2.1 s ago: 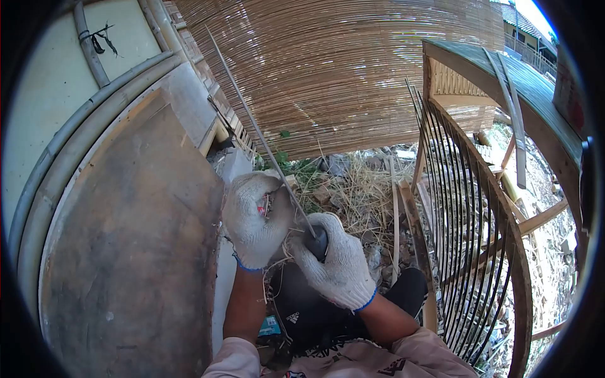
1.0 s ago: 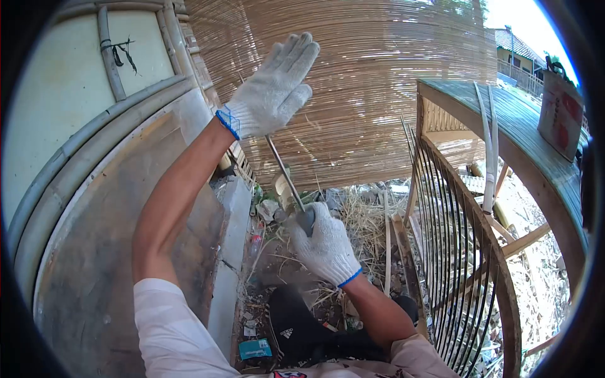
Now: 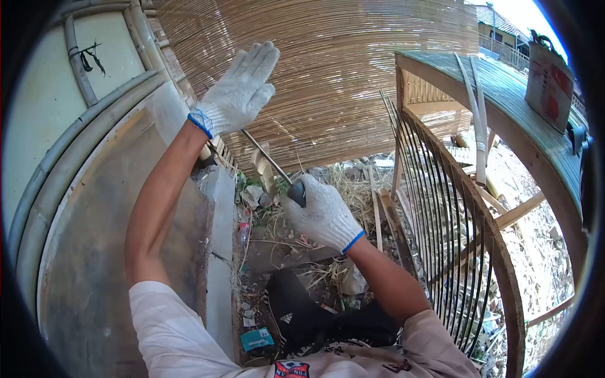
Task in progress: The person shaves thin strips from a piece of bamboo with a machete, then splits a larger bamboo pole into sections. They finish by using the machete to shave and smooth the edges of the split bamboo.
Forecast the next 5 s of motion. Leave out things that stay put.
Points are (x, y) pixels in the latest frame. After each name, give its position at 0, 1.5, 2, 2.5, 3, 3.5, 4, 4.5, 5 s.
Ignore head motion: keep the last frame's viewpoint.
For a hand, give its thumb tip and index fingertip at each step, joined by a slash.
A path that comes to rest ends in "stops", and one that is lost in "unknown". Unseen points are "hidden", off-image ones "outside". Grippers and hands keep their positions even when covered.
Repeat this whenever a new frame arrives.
machete with dark handle: (261, 150) (275, 140) (274, 147) (286, 138) (271, 127) (260, 120) (259, 123) (240, 131) (261, 147)
wide bamboo slat: (265, 170) (266, 172) (269, 164) (274, 158) (266, 154) (258, 149) (258, 145) (241, 153) (251, 150)
right hand: (288, 196)/(303, 189) (291, 188)/(294, 191) (322, 205)/(330, 203) (330, 184)/(341, 180) (281, 181)/(288, 190) (270, 177)/(280, 181) (279, 178)/(287, 176) (256, 189)/(266, 194) (279, 191)/(289, 196)

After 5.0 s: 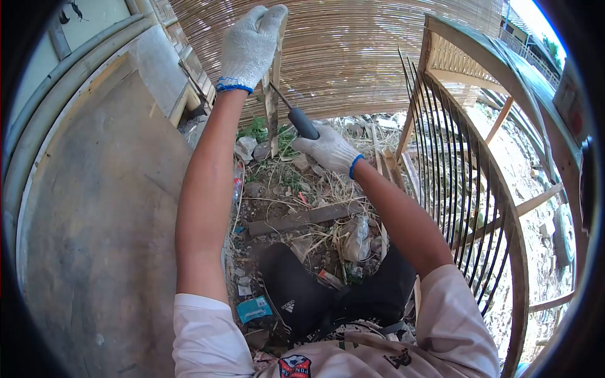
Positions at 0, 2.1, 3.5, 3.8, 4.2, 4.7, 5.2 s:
machete with dark handle: (275, 89) hidden hidden (300, 169) (317, 169) (318, 185) (301, 190)
wide bamboo slat: (268, 90) hidden hidden (288, 108) (307, 122) (308, 123) (271, 136)
thin bamboo strip: hidden hidden hidden (288, 101) (347, 39) (322, 113) (278, 99)

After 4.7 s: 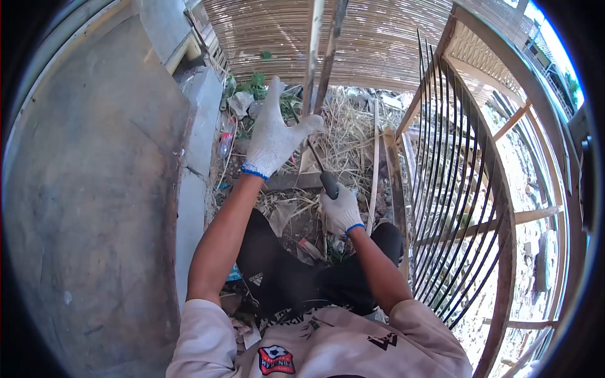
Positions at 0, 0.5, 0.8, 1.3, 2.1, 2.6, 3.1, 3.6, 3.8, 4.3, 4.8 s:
machete with dark handle: (311, 146) (292, 149) (299, 157) (309, 151) (307, 158) (296, 178) (310, 179) (352, 157) (344, 97) (337, 146) (355, 155)
wide bamboo slat: (310, 80) (267, 82) (269, 88) (310, 83) (291, 93) (248, 98) (216, 103) (194, 139) (200, 125) (195, 77) (234, 112)
thin bamboo strip: (327, 66) (280, 45) (280, 45) (329, 40) (383, 90) (383, 90) (383, 90) (382, 114) (347, 62) (305, 117) (305, 117)
left hand: (319, 120)/(274, 82) (259, 48)/(263, 64) (260, 49)/(277, 70) (330, 50)/(325, 62) (304, 43)/(306, 60) (235, 50)/(241, 66) (198, 73)/(208, 95) (170, 111)/(185, 129) (183, 103)/(201, 120) (180, 64)/(203, 63) (202, 58)/(219, 63)
right hand: (325, 197)/(331, 196) (300, 202)/(308, 200) (316, 204)/(322, 200) (317, 200)/(320, 208) (320, 210)/(323, 213) (310, 216)/(314, 219) (332, 213)/(337, 215) (347, 177)/(345, 188) (342, 126)/(347, 139) (340, 197)/(341, 199) (341, 218)/(349, 209)

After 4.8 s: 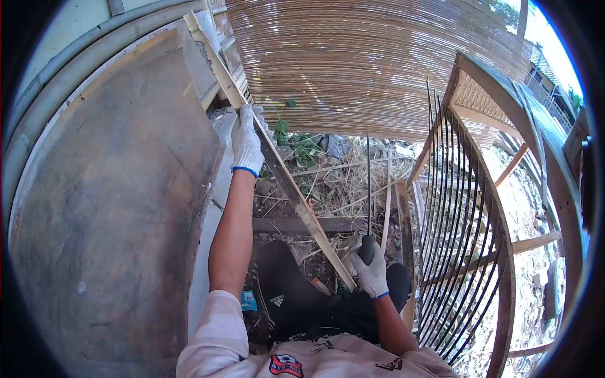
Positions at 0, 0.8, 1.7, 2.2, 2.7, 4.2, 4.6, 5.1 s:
machete with dark handle: (369, 200) (356, 218) (347, 223) (346, 202) (338, 204) (300, 206) (280, 186) (320, 226)
wide bamboo slat: (269, 156) (297, 170) (290, 198) (312, 212) (304, 218) (248, 154) (264, 151) (230, 141)
left hand: (246, 105)/(259, 111) (271, 97)/(282, 106) (258, 136)/(273, 139) (279, 211)/(284, 213) (306, 249)/(282, 229) (137, 65)/(166, 64) (160, 41)/(178, 66) (130, 24)/(137, 34)
right hand: (354, 254)/(362, 248) (343, 277)/(350, 267) (330, 286)/(338, 276) (332, 250)/(339, 246) (315, 244)/(317, 243) (311, 236)/(317, 240) (298, 232)/(306, 229) (327, 244)/(335, 247)

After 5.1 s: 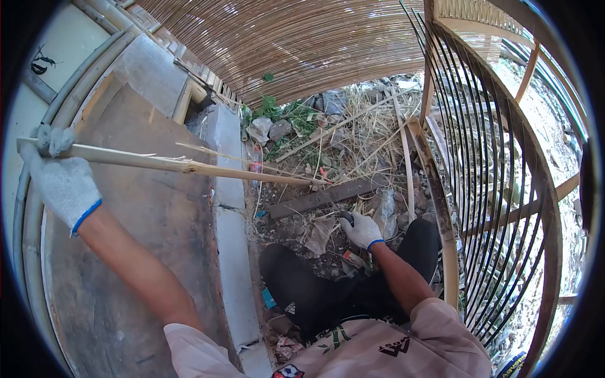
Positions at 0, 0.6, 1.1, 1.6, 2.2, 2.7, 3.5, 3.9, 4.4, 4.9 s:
machete with dark handle: (330, 200) (305, 205) (348, 213) (385, 220) (398, 194) (403, 200) (329, 105) (207, 102) (200, 156) (204, 183)
wide bamboo slat: (175, 165) (187, 145) (189, 148) (188, 161) (176, 160) (170, 164) (182, 139) (227, 169) (231, 178) (249, 170)
left hand: (37, 137)/(46, 139) (57, 77)/(60, 74) (54, 74)/(59, 77) (42, 99)/(49, 102) (34, 105)/(46, 98) unknown
right hand: (343, 218)/(354, 218) (330, 237)/(339, 232) (358, 227)/(365, 235) (393, 233)/(386, 238) (399, 205)/(396, 210) (403, 213)/(402, 220) (341, 218)/(343, 192) (273, 254)/(279, 216) (274, 263)/(280, 230) (274, 263)/(282, 229)

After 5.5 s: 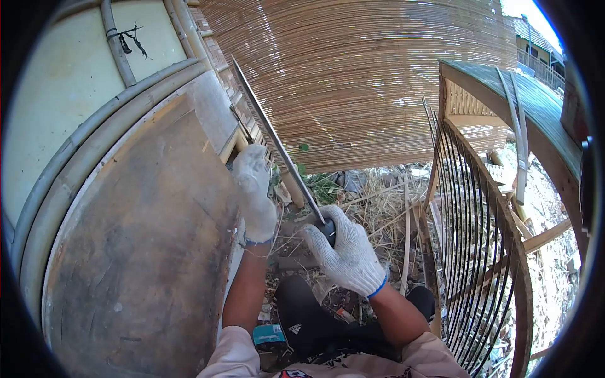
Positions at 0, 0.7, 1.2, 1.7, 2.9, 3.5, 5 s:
machete with dark handle: (285, 157) (310, 151) (313, 155) (297, 139) (273, 153) (273, 140) (303, 162)
wide bamboo slat: (291, 186) (311, 169) (313, 172) (304, 170) (282, 183) (279, 180) (296, 160)
left hand: (249, 169)/(266, 147) (369, 33)/outside (332, 83)/(339, 46) (327, 59)/(321, 16) (271, 72)/(260, 36) (283, 81)/(275, 48) (301, 137)/(301, 126)
right hand: (306, 234)/(317, 223) (330, 213)/(342, 207) (330, 206)/(344, 205) (321, 205)/(338, 206) (305, 195)/(324, 180) (305, 192)/(327, 184) (306, 196)/(317, 206)

